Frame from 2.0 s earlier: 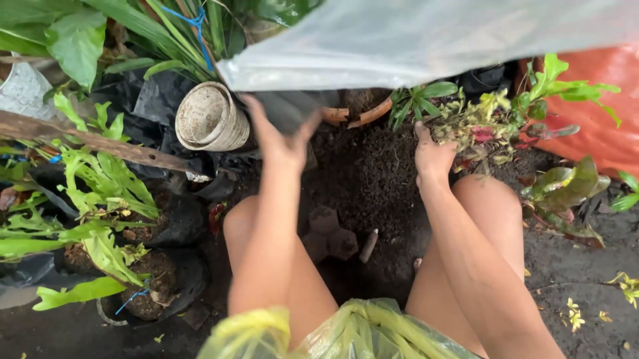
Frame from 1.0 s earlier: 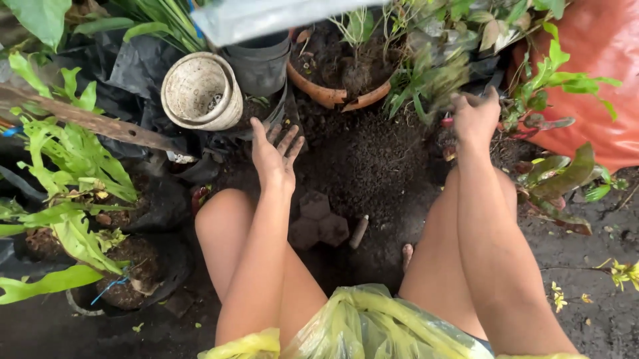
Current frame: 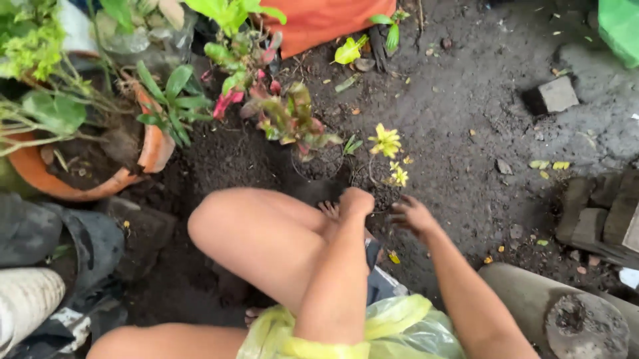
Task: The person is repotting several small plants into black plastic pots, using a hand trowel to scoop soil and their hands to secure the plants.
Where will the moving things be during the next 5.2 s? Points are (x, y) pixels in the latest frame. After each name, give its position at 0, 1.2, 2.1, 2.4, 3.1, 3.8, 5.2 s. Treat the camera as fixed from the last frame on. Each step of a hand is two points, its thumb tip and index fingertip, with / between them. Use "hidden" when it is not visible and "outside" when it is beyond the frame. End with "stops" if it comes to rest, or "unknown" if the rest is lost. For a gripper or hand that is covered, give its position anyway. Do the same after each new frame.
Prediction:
black plastic pot: (380, 189) (202, 130) (91, 259) (92, 238) (115, 227) (135, 219) outside
thin-stemmed plant with yellow leaves: (386, 160) (205, 53) (39, 203) (65, 164) (144, 88) (117, 149) (181, 30)
left hand: (364, 198)/(357, 199) (156, 159)/(185, 133) (89, 259)/(40, 262) (117, 242)/(42, 240) (133, 232)/(63, 239) (79, 248)/(124, 236) (97, 237)/(107, 231)
right hand: (393, 204)/(403, 196) (270, 147)/(218, 65) (156, 204)/(149, 201) (165, 173)/(157, 167) (184, 152)/(188, 149) (164, 157)/(168, 149) (200, 55)/(206, 51)

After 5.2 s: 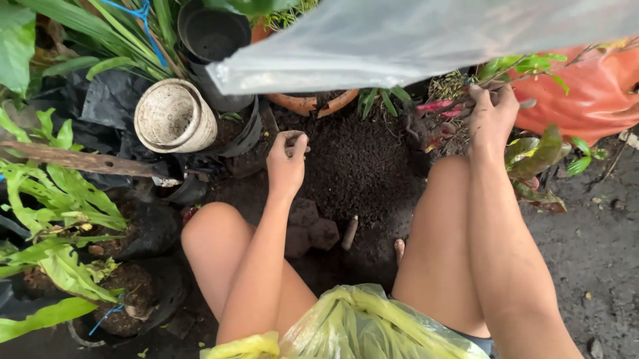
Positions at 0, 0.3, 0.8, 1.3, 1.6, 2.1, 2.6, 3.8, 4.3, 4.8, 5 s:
black plastic pot: hidden hidden hidden hidden (446, 211) (445, 204) (486, 152) (330, 147) (322, 159) (304, 158) (302, 150)
thin-stemmed plant with yellow leaves: (529, 72) (470, 89) (454, 73) hidden hidden hidden hidden hidden hidden hidden hidden
croton plant with broad green-red leaves: (535, 165) (535, 165) (535, 165) (535, 165) (535, 165) (521, 151) outside (478, 174) (475, 150) (500, 163) (503, 160)
left hand: (303, 138)/(303, 139) (305, 138)/(301, 136) (301, 140)/(295, 134) (348, 143)/(345, 134) (428, 140)/(431, 139) (422, 160)/(412, 166) (414, 125)/(464, 138) (339, 161)/(297, 114) (330, 162)/(292, 125) (252, 140)/(284, 135) (246, 142)/(277, 136)
right hand: (478, 86)/(482, 86) (419, 104)/(421, 105) (447, 78)/(464, 70) (516, 202)/(494, 189) (469, 227)/(472, 227) (458, 229)/(455, 226) (537, 191)/(528, 176) (384, 177)/(388, 175) (431, 191)/(435, 194) (446, 186)/(449, 190) (394, 186)/(394, 187)

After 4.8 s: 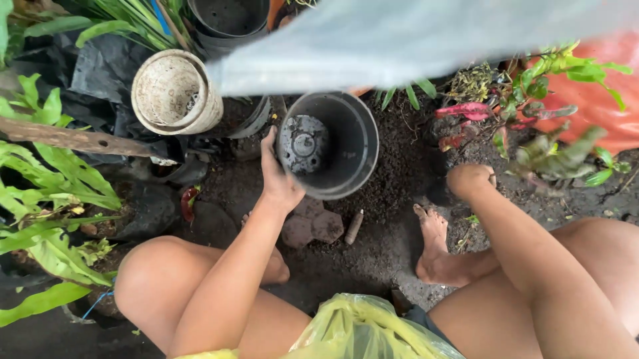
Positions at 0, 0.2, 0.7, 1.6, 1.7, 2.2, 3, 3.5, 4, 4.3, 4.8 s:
black plastic pot: (327, 145) (325, 136) (225, 134) (306, 122) (305, 120) (305, 140) (314, 211) (296, 223) (320, 213) (326, 205) (326, 205)
metal hand trowel: (354, 226) (354, 226) (352, 226) (343, 230) (351, 213) (310, 229) (418, 151) (414, 148) (374, 117) (372, 164) (385, 150)
left hand: (272, 121)/(305, 117) (265, 123)/(297, 118) (197, 163)/(233, 139) (236, 139)/(274, 128) (232, 134)/(269, 126) (225, 139)/(263, 130) (290, 222)/(305, 212) (252, 201)/(264, 217) (308, 209)/(284, 201) (346, 212)/(317, 188) (350, 210)/(321, 187)
right hand: (466, 182)/(468, 186) (411, 178)/(411, 179) (354, 219)/(359, 226) (368, 252)/(374, 249) (370, 241)/(377, 239) (326, 239)/(331, 236) (462, 165)/(474, 161) (439, 167)/(450, 154) (410, 149)/(411, 127) (387, 188)/(385, 177) (400, 179)/(403, 171)

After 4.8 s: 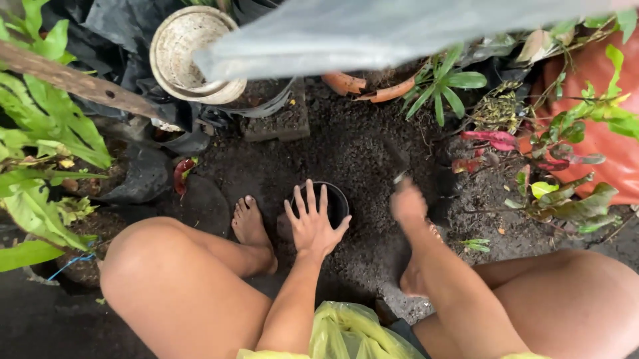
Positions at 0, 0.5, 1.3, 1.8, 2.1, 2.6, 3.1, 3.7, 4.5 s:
black plastic pot: (326, 203) (326, 203) (326, 203) (326, 203) (326, 203) (323, 211) (316, 205) (318, 215) (311, 206)
metal hand trowel: (397, 165) (398, 196) (365, 214) (377, 208) (374, 191) (342, 198) (408, 189) (384, 230) (391, 185)
left hand: (349, 218)/(323, 187) (350, 220)/(324, 191) (347, 222)/(322, 192) (348, 220)/(322, 195) (291, 199)/(282, 190) (303, 201)/(296, 201) (294, 209)/(287, 204) (296, 210)/(281, 202) (290, 216)/(280, 209)
right hand: (401, 194)/(404, 187) (412, 210)/(415, 215) (360, 223)/(368, 216) (375, 228)/(383, 218) (376, 221)/(385, 213) (356, 233)/(361, 221) (392, 217)/(407, 211) (375, 245)/(384, 242) (387, 226)/(396, 212)

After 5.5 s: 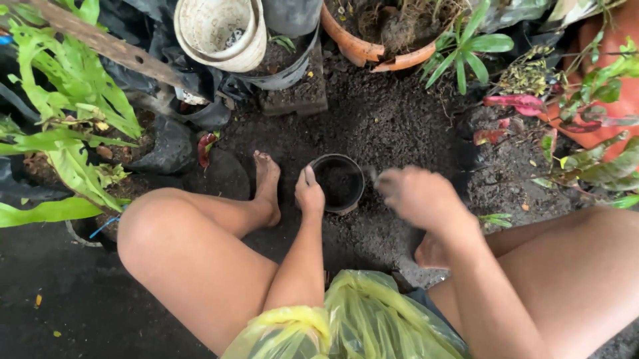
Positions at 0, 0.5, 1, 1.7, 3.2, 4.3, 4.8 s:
metal hand trowel: (373, 177) (344, 180) (426, 126) (399, 190) (349, 180) (409, 153) (409, 153)
left hand: (308, 166)/(307, 165) (309, 164)/(310, 161) (321, 168)/(310, 157) (370, 179)/(341, 156) (305, 169)/(306, 166) (375, 134)/(388, 132) (366, 140)/(360, 138)
right hand: (392, 200)/(388, 182) (366, 202)/(362, 195) (446, 154)/(451, 149) (398, 206)/(408, 203) (374, 208)/(373, 195) (412, 123)/(406, 125) (429, 127)/(418, 125)

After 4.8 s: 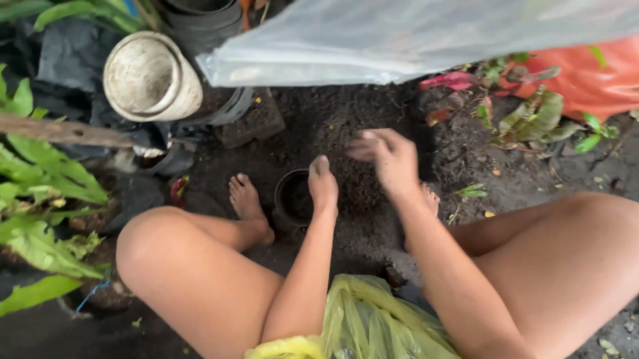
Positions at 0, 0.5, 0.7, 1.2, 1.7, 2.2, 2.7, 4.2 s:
black plastic pot: (298, 197) (298, 197) (298, 197) (298, 197) (298, 197) (287, 208) hidden (296, 212)
croton plant with broad green-red leaves: (527, 122) (527, 122) (516, 105) (518, 117) (423, 158) (219, 206) (227, 236) (246, 218)
left hand: (322, 156)/(319, 154) (372, 170)/(374, 175) (375, 174)/(373, 176) (323, 158)/(324, 161) (322, 200)/(305, 201) (246, 172)/(264, 168) (277, 200)/(279, 198) (295, 216)/(283, 212)
right hand: (370, 133)/(361, 132) (426, 162)/(462, 160) (416, 157)/(463, 153) (428, 163)/(463, 154) (402, 162)/(451, 130) (296, 218)/(304, 166) (280, 222)/(287, 193) (300, 213)/(300, 203)

